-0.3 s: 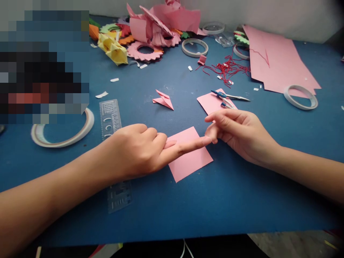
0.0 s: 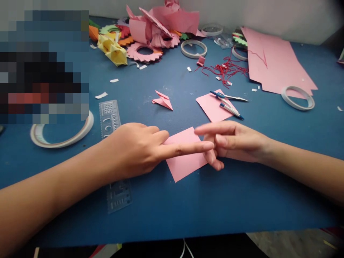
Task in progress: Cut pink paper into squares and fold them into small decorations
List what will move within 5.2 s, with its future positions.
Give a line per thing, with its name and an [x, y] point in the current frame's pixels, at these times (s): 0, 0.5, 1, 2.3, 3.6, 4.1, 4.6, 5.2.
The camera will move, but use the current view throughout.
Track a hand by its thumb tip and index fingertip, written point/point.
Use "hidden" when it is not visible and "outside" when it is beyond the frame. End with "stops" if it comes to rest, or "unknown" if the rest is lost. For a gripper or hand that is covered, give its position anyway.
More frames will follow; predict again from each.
small pink paper square: [187, 154] [191, 157] [190, 158] [193, 157] [188, 153] [194, 150] [181, 157] [188, 145]
left hand: [160, 142]/[203, 146] [162, 153]/[202, 143] [162, 151]/[191, 151] [194, 182]/[199, 166] [176, 173]/[197, 150] [168, 140]/[184, 146] [161, 137]/[183, 135] [179, 147]/[191, 122]
right hand: [217, 142]/[195, 132] [212, 143]/[195, 138] [213, 146]/[199, 144] [213, 116]/[205, 122] [204, 157]/[199, 152] [199, 185]/[187, 143] [193, 191]/[194, 126] [198, 160]/[196, 120]

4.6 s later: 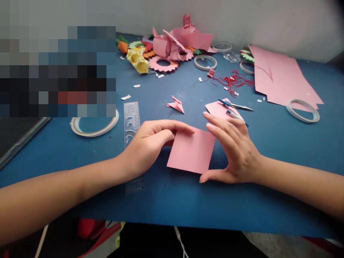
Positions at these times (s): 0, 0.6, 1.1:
small pink paper square: [192, 150] [198, 140] [201, 149]
left hand: [176, 133]/[194, 133] [190, 142]/[201, 123] [199, 150]/[200, 147]
right hand: [199, 183]/[205, 124] [205, 155]/[207, 120] [210, 149]/[205, 128]

